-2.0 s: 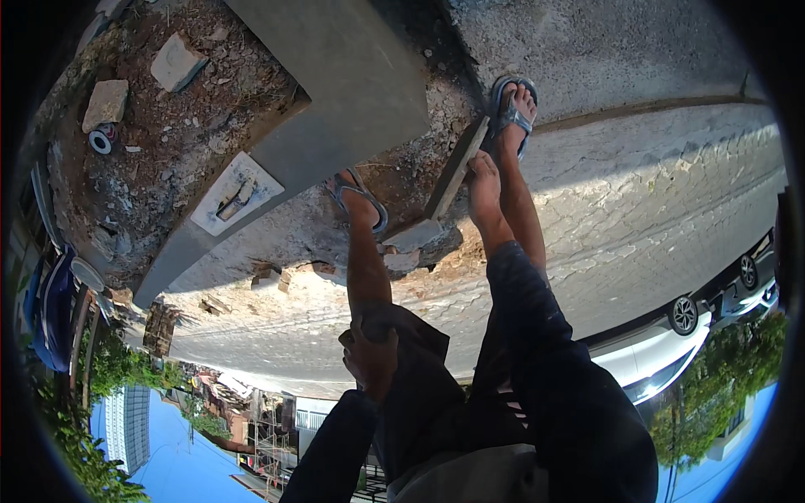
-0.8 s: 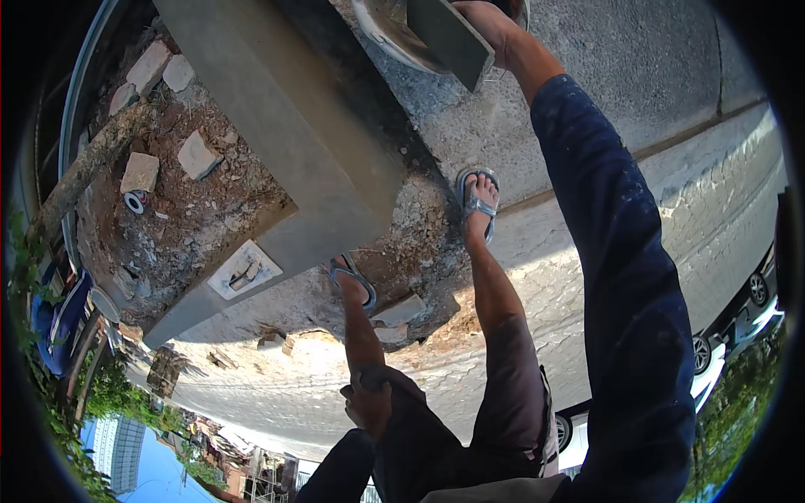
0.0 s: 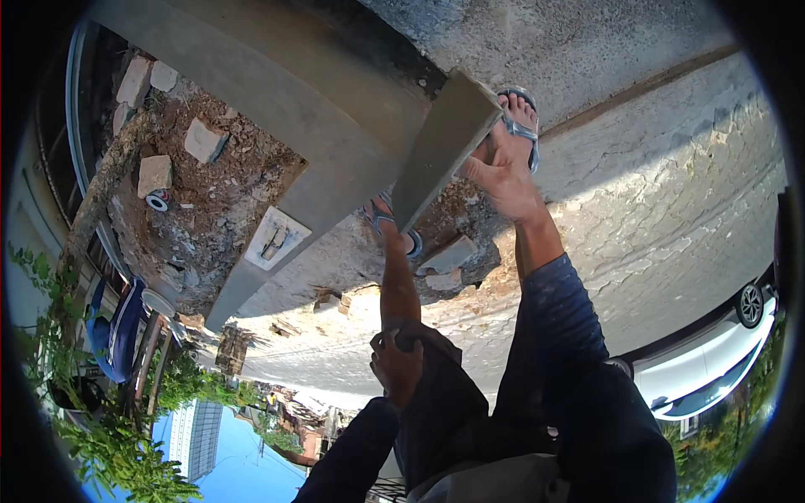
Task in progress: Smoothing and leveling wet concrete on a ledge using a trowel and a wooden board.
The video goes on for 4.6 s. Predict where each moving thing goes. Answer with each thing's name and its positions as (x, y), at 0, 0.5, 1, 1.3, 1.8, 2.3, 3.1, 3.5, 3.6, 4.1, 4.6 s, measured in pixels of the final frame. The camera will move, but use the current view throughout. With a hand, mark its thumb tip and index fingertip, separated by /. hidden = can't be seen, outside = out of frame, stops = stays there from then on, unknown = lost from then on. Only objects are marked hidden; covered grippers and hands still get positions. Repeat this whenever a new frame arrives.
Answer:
wooden plastering float: (443, 145) (385, 203) (371, 209) (378, 200) (432, 204) (410, 174) (390, 193) (393, 204) (398, 198) (381, 206) (393, 216)
left hand: (420, 343)/(395, 329) (384, 342)/(361, 329) (379, 340)/(358, 328) (381, 341)/(359, 328) (396, 342)/(375, 330) (411, 342)/(392, 332) (407, 342)/(387, 333) (405, 342)/(386, 332) (405, 342)/(387, 333) (400, 344)/(384, 335) (386, 342)/(371, 334)
right hand: (459, 156)/(463, 99) (380, 221)/(409, 183) (372, 220)/(398, 180) (375, 216)/(402, 176) (439, 203)/(436, 165) (420, 163)/(401, 133) (402, 191)/(403, 172) (405, 198)/(407, 183) (409, 195)/(413, 178) (394, 201)/(397, 188) (401, 214)/(410, 198)

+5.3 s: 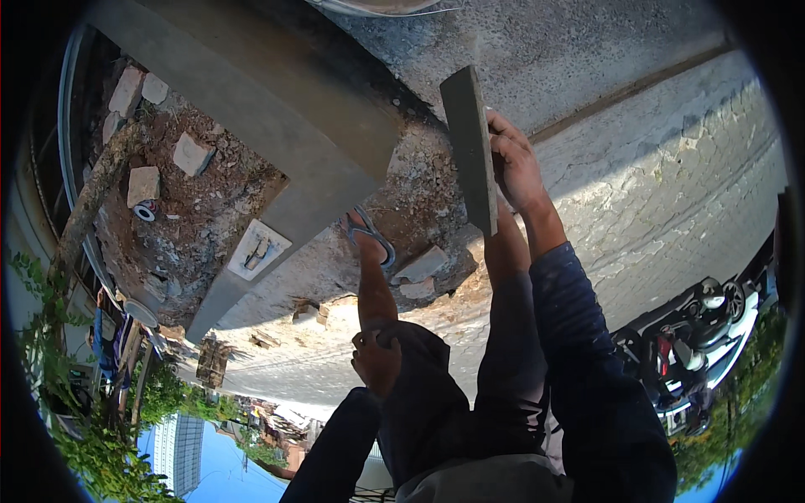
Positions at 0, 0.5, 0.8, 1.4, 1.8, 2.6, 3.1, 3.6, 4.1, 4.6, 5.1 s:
wooden plastering float: (470, 147) (450, 84) outside (387, 0) (421, 150) (381, 128) (384, 115) (390, 117) (379, 99) (356, 102) (383, 108)
left hand: (395, 339)/(376, 332) (435, 339)/(408, 329) (449, 334)/(426, 325) (452, 334)/(433, 326) (445, 336)/(427, 328) (432, 340)/(417, 333) unknown
right hand: (486, 135)/(466, 113) (465, 55)/(432, 54) outside outside (417, 141)/(410, 135) (380, 117)/(377, 116) (377, 108)/(378, 102) (383, 107)/(384, 105) (369, 87)/(368, 84) (356, 94)/(352, 90) (381, 96)/(380, 96)

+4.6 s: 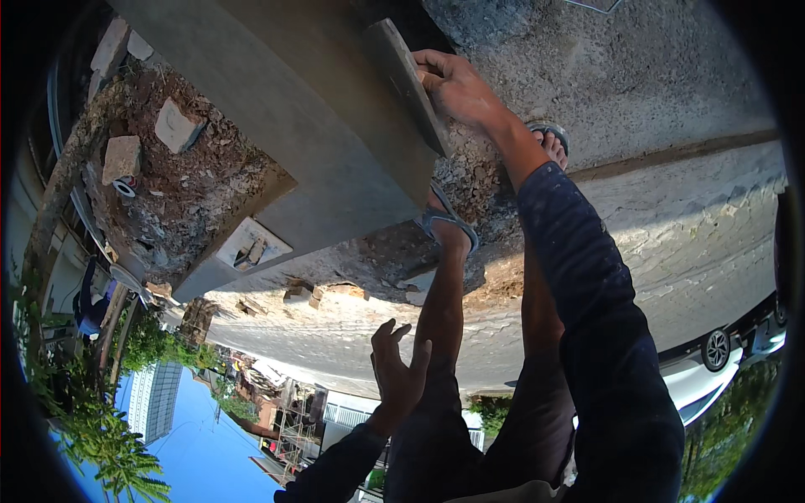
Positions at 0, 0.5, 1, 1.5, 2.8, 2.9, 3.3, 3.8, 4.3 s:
wooden plastering float: (407, 84) (434, 94) (416, 79) (421, 67) (400, 137) (414, 124) (424, 138) (426, 89) (386, 83)
left hand: (424, 340)/(402, 322) (187, 19)/(172, 18) (190, 17)/(175, 15) (191, 21)/(175, 16) (190, 23)/(177, 18) stops
right hand: (411, 75)/(405, 67) (436, 79)/(432, 79) (421, 72)/(417, 68) (428, 77)/(423, 68) (409, 116)/(419, 105) (416, 110)/(426, 101) (434, 118)/(434, 114) (431, 69)/(426, 76) (389, 63)/(387, 70)

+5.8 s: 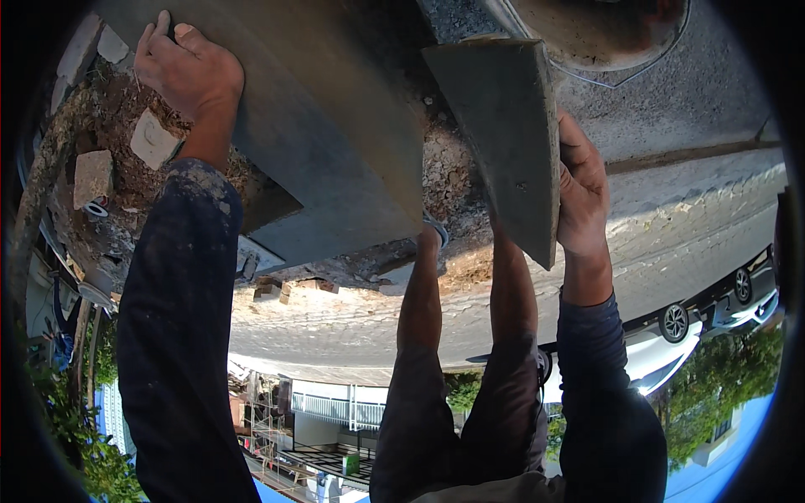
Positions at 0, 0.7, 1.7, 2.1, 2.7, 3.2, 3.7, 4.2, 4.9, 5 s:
wooden plastering float: (506, 145) (387, 126) (354, 27) (349, 27) outside (298, 33) (311, 66) outside (359, 78) (393, 80)
right hand: (537, 142)/(510, 102) (392, 101)/(384, 106) (357, 3)/(354, 3) (344, 7)/(344, 7) outside (314, 31)/(296, 7) (323, 61)/(311, 37) outside (356, 59)/(349, 26) (392, 71)/(390, 40)

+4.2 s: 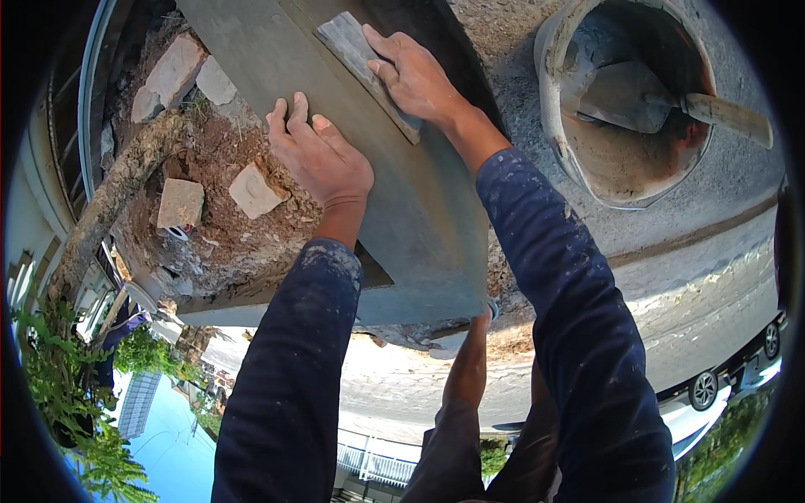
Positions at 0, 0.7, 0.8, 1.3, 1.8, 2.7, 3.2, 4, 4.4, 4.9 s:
wooden plastering float: (367, 73) (447, 177) (472, 179) (383, 43) (479, 242) outside (410, 137) (379, 122) (318, 59) (329, 83)
left hand: (322, 115)/(297, 96) (320, 117)/(293, 98) (322, 116)/(295, 97) (325, 117)/(295, 98) (316, 112)/(297, 90) outside outside outside outside unknown
right hand: (378, 70)/(370, 36) (445, 160)/(440, 127) (473, 171)/(472, 142) (386, 17)/(382, 18) (491, 227)/(480, 202) outside (429, 146)/(422, 120) (370, 88)/(368, 52) (331, 38)/(335, 3) (337, 55)/(357, 28)

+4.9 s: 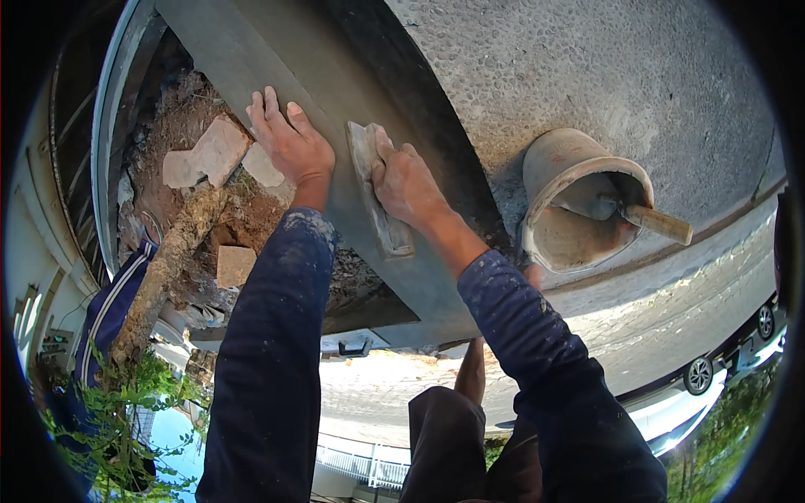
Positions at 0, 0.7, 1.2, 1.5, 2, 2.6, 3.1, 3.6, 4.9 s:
wooden plastering float: (379, 190) (438, 218) (377, 115) (393, 113) (404, 184) (523, 318) (567, 238) (576, 292) (398, 181)
right hand: (384, 169)/(394, 137) (441, 202)/(441, 202) (388, 94)/(384, 95) (391, 95)/(395, 76) (409, 171)/(410, 168) (528, 302)/(535, 266) (564, 204)/(559, 194) (583, 285)/(571, 264) (426, 180)/(400, 165)

